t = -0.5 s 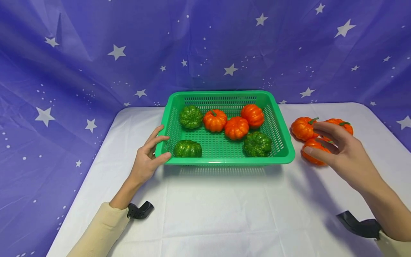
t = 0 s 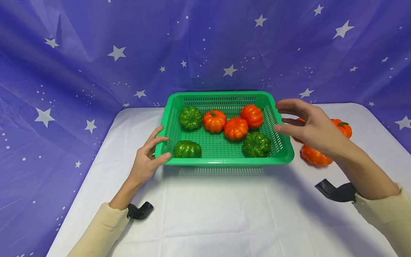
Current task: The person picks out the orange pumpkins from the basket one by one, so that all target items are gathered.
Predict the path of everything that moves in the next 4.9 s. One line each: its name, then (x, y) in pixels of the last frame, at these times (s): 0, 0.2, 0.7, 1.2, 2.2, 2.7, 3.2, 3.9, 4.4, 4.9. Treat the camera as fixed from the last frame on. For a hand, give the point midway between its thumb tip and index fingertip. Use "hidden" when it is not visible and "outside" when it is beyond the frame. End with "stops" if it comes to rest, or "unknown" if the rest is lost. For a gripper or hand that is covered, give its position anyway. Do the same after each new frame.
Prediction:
orange pumpkin: (236, 129) (236, 129) (236, 129) (236, 129) (232, 133) (232, 130) (234, 124) (240, 125) (247, 127) (257, 129)
right hand: (274, 117) (258, 110) (238, 113) (232, 120) (231, 127) (232, 126) (233, 118) (241, 119) (249, 120) (258, 127)

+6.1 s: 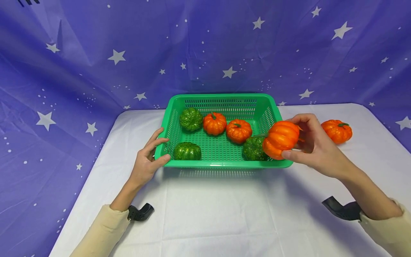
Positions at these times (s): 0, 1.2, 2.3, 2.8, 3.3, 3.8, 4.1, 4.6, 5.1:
orange pumpkin: (282, 140) (328, 149) hidden (357, 152) (351, 155) stops
right hand: (285, 137) (329, 147) unknown

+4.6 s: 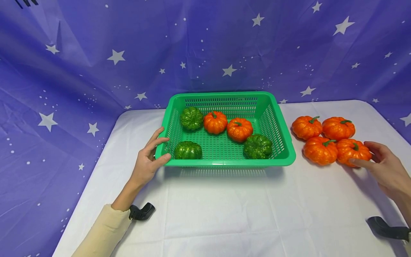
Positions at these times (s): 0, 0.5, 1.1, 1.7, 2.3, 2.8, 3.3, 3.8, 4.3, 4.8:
right hand: (360, 148) (370, 144) (351, 127) (290, 102) (242, 103) (230, 114) (230, 122) (235, 126) stops

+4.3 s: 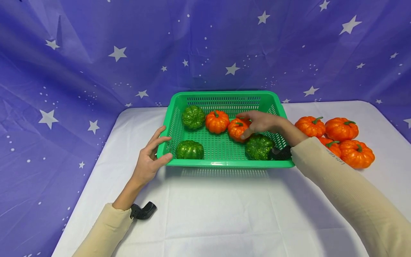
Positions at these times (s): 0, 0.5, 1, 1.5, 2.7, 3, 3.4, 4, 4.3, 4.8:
orange pumpkin: (240, 130) (239, 130) (240, 129) (238, 127) (253, 132) (265, 140) (291, 149) (331, 165) (343, 174) (341, 180)
right hand: (238, 127) (236, 126) (234, 126) (231, 123) (247, 126) (260, 136) (288, 146) (329, 163) (340, 169) (338, 175)

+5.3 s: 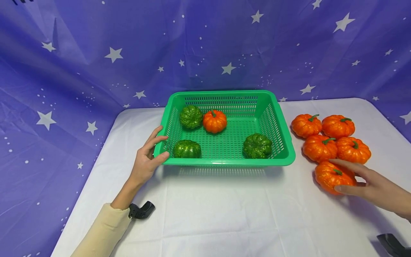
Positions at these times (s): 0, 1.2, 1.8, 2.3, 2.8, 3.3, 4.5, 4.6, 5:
right hand: (334, 172) (337, 169) (339, 164) (330, 157) (294, 136) (241, 109) (211, 114) (210, 115) (213, 118)

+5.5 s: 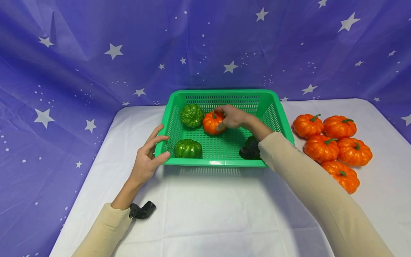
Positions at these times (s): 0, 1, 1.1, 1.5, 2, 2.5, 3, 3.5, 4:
orange pumpkin: (215, 123) (214, 122) (214, 122) (216, 116) (219, 114) (220, 118) (230, 125) (244, 134) (262, 141)
right hand: (215, 119) (212, 118) (212, 118) (214, 112) (217, 109) (216, 114) (226, 121) (241, 129) (261, 135)

